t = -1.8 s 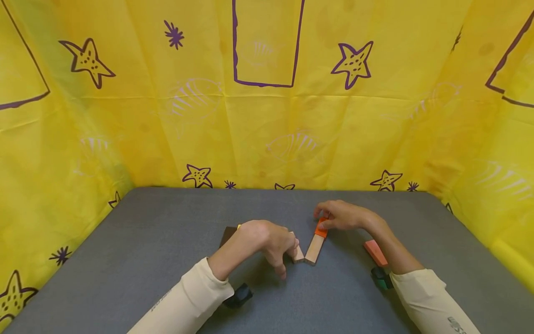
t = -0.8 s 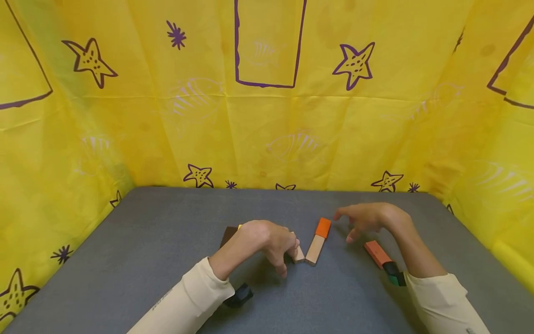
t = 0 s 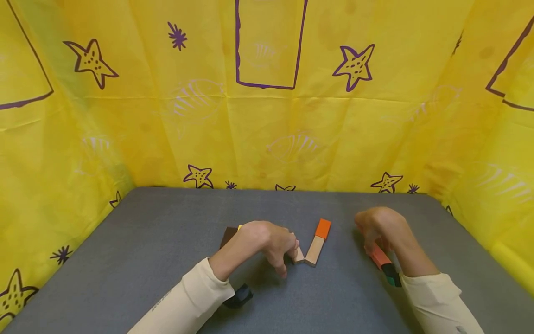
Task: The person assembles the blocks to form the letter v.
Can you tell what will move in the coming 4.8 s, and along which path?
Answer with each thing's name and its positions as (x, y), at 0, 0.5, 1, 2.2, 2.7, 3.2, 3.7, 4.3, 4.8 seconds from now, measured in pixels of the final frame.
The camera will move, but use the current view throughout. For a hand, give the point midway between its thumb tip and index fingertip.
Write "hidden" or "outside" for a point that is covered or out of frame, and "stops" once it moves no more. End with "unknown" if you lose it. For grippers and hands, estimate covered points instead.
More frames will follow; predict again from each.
pink wooden block: (379, 256) (379, 256) (380, 253) (359, 232) (346, 223) (341, 215) (341, 205) (336, 206) (332, 205)
right hand: (371, 251) (372, 253) (373, 250) (350, 232) (336, 224) (332, 214) (331, 203) stops

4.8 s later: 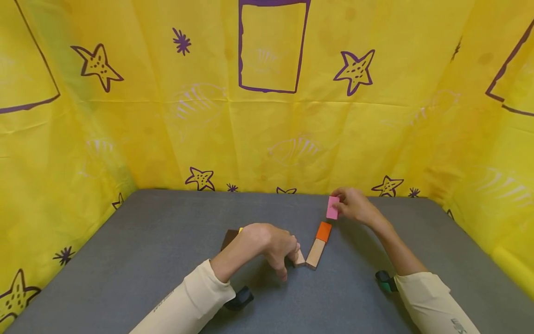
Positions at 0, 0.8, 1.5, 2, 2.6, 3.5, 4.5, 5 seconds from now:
pink wooden block: (333, 208) (332, 212) (330, 216) stops
right hand: (330, 203) (331, 208) (330, 212) (328, 217) (324, 218) (323, 221) stops

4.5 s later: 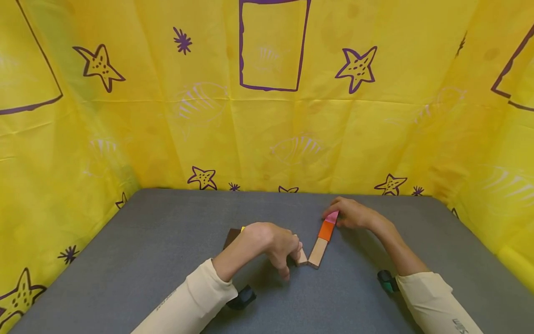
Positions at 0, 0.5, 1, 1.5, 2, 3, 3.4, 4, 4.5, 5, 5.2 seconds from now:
left hand: (290, 277) (290, 277) (290, 277) (290, 277) (290, 277) (291, 276) (291, 275) (291, 274) (285, 244) (248, 223) (239, 226)
right hand: (328, 223) (327, 223) (328, 221) (333, 228) stops

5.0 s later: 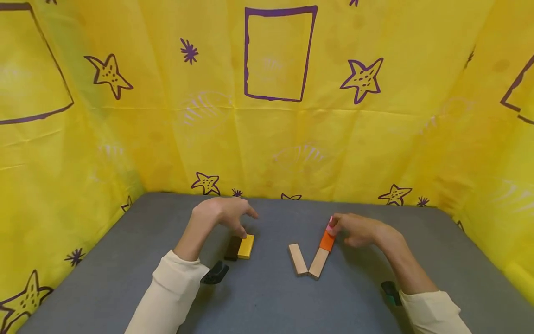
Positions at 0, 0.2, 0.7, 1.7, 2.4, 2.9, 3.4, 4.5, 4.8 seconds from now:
yellow wooden block: (246, 246) (246, 246) (246, 246) (248, 245) (259, 236) (269, 229) (277, 222) (287, 231) (288, 235)
left hand: (250, 231) (241, 234) (243, 246) (246, 249) (261, 238) (271, 231) (282, 219) (290, 229) (291, 233)

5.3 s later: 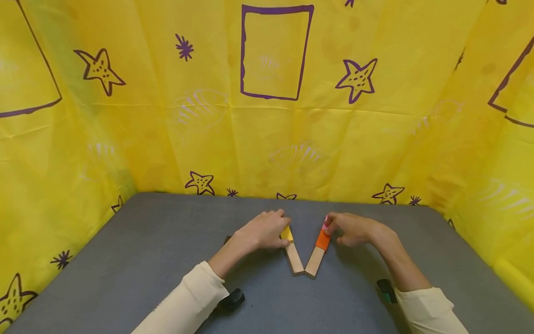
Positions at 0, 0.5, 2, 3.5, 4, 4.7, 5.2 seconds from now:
left hand: (287, 235) (287, 238) (289, 241) (289, 240) (291, 236) (268, 229) (241, 243)

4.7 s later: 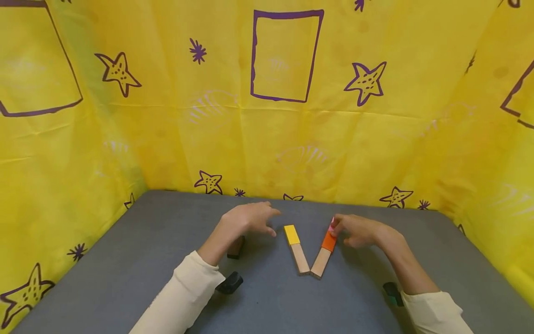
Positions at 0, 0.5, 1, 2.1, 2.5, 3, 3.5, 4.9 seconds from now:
dark brown wooden block: (236, 249) (236, 249) (237, 247) (238, 248) (238, 248) (241, 245) (254, 229) (279, 209)
left hand: (275, 229) (248, 241) (237, 248) (235, 250) (235, 250) (239, 247) (252, 234) (278, 213)

